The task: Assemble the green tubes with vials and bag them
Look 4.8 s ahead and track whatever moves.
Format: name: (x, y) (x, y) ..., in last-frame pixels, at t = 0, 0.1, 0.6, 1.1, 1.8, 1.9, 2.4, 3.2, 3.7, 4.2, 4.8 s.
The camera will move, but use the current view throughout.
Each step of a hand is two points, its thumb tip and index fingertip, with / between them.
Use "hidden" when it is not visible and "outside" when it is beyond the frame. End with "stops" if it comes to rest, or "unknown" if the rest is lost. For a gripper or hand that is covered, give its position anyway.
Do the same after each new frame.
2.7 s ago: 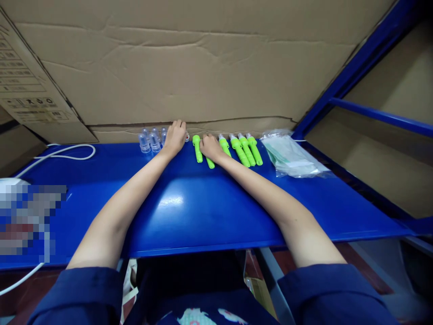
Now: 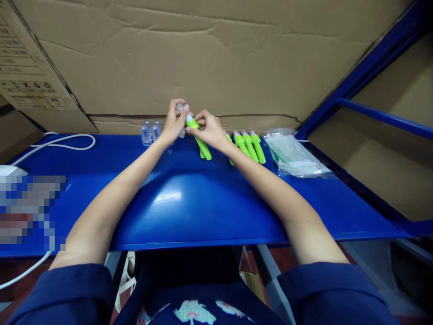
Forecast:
green tube: (201, 141) (201, 141) (200, 141) (197, 143) (196, 148) (195, 148) (206, 142) (210, 145) (209, 151) stops
green tube: (202, 153) (202, 153) (202, 153) (202, 153) (202, 153) (202, 153) (202, 153) (200, 141) stops
small white nozzle insert: (185, 113) (186, 114) (188, 113) (190, 114) (192, 117) (192, 117) (205, 114) (210, 122) (207, 132) stops
left hand: (190, 103)/(188, 102) (190, 104)/(189, 104) (190, 103)/(192, 101) (191, 106)/(191, 101) (192, 111)/(192, 112) (192, 111)/(192, 112) (190, 117)/(193, 118) (205, 154)/(205, 150) (204, 153)/(204, 149) (204, 154)/(203, 149) (203, 157)/(204, 149)
right hand: (184, 130)/(190, 121) (184, 130)/(189, 120) (182, 126)/(189, 111) (181, 132)/(186, 111) (185, 133)/(187, 108) (185, 132)/(186, 108) (199, 123)/(202, 108) (204, 131)/(208, 117) (201, 138)/(205, 133) (201, 139)/(205, 133) (203, 135)/(206, 133)

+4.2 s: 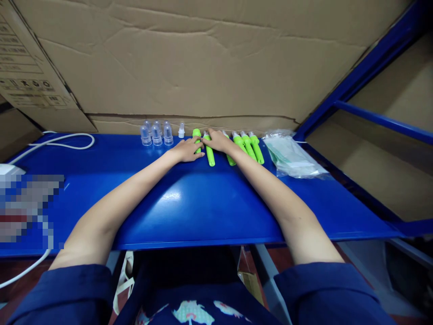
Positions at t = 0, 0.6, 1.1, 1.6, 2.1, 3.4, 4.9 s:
green tube: (198, 141) (197, 141) (198, 141) (202, 134) (204, 131) (203, 135) (200, 143)
small white nozzle insert: (181, 131) (181, 131) (181, 131) (181, 131) (181, 131) hidden (179, 122)
left hand: (204, 154)/(203, 149) (202, 157)/(203, 149) (204, 157)/(205, 150) (207, 154)/(209, 147) (205, 140)/(209, 129) (183, 139)/(186, 122) (180, 113)/(174, 115)
right hand: (201, 139)/(204, 133) (202, 136)/(205, 133) (201, 130)/(201, 128) (202, 123)/(201, 121) (204, 117)/(204, 117) (201, 120)/(203, 120) (189, 129)/(184, 126)

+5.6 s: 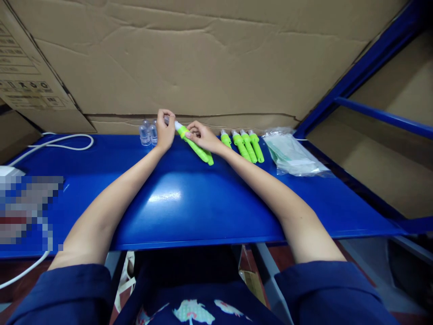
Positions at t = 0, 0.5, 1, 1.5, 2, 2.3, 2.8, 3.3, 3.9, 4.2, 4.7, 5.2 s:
green tube: (194, 144) (196, 139) (198, 133) (197, 132) (196, 132) (196, 133) (197, 139) (200, 140) (199, 138) (199, 137) (201, 139) (202, 147)
small white nozzle insert: (175, 124) (173, 121) (176, 121) (176, 121) (177, 123) (177, 123) (179, 123) (181, 121) (179, 118) (183, 118) (185, 116) (190, 125)
left hand: (175, 110)/(172, 116) (182, 115)/(171, 110) (187, 120)/(176, 113) (186, 118)/(177, 115) (186, 114)/(181, 120) (186, 115)/(181, 120) (187, 118)/(182, 118) (191, 118)/(181, 120) (190, 117)/(184, 118) (188, 120)/(186, 114) (188, 120)/(183, 110) (188, 122)/(188, 120)
right hand: (183, 135)/(187, 132) (186, 129)/(188, 129) (188, 135)/(187, 123) (188, 133)/(190, 124) (189, 132)/(189, 126) (188, 131)/(189, 127) (188, 123)/(193, 137) (190, 118)/(195, 135) (184, 126)/(191, 134) (188, 125)/(191, 126) (189, 125)/(191, 119) (187, 131)/(189, 117)

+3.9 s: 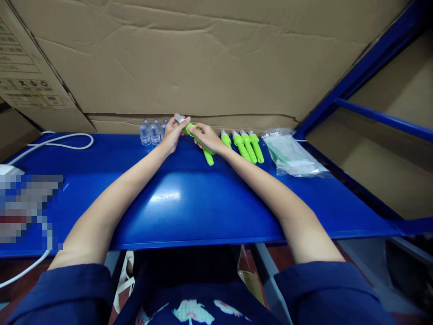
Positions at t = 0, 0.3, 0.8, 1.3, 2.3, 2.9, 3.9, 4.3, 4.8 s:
green tube: (199, 138) (200, 137) (201, 139) (202, 147) (192, 144) (186, 148) (188, 150) (190, 151) (192, 152)
small white nozzle insert: (180, 118) (183, 117) (185, 116) (191, 125) (199, 126) (188, 128) (191, 132) stops
left hand: (190, 117)/(184, 118) (188, 119)/(186, 114) (189, 120)/(183, 109) (188, 121)/(189, 120) (200, 136)/(200, 127) (190, 140)/(188, 132) (192, 141)/(190, 137) stops
right hand: (184, 125)/(191, 134) (188, 125)/(191, 126) (189, 125)/(191, 119) (187, 131)/(189, 117) (194, 123)/(196, 126) (196, 145)/(194, 142) (195, 133)/(198, 128) (190, 130)/(194, 127) (191, 131)/(195, 130)

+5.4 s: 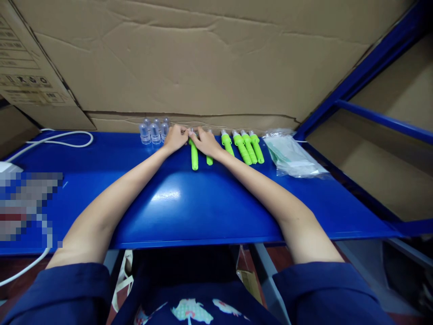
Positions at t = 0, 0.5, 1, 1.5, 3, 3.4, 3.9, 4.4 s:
small white nozzle insert: (191, 133) (189, 135) (190, 135) (190, 135) (190, 135) (188, 134) (184, 137) (180, 131)
clear plastic vial: (165, 132) hidden hidden hidden hidden (172, 125) (168, 121) (160, 116)
left hand: (188, 131)/(188, 140) (183, 124)/(183, 128) (176, 131)/(175, 131) (177, 134)/(175, 132) (185, 137)/(184, 143) (176, 123)/(180, 127) (172, 120)/(176, 122) (164, 108)/(166, 113)
right hand: (189, 133)/(191, 133) (189, 140)/(191, 140) (189, 140)/(191, 138) (187, 140)/(191, 138) (189, 140)/(191, 138) (188, 140)/(189, 138) (184, 147)/(185, 141) (182, 143)/(181, 137)

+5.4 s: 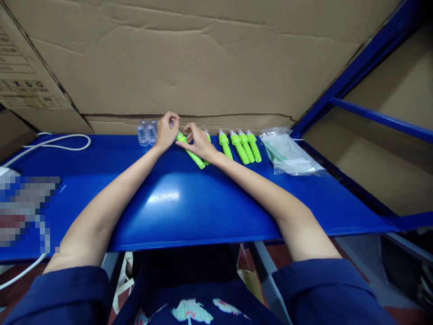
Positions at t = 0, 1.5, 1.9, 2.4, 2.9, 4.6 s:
green tube: (191, 151) (181, 134) (181, 128) (182, 129) (181, 133) (193, 139)
small white nozzle insert: (175, 130) (164, 113) (166, 105) (169, 110) (168, 109) (195, 116)
clear plastic vial: (172, 123) (158, 110) (161, 101) (165, 105) (164, 104) hidden
left hand: (175, 120)/(178, 119) (156, 101)/(158, 102) (163, 89)/(163, 92) (180, 99)/(167, 94) (178, 100)/(162, 91) unknown
right hand: (175, 141)/(181, 132) (173, 142)/(183, 134) (182, 131)/(181, 132) (171, 133)/(185, 132) (172, 134)/(182, 134) (177, 139)/(186, 146)

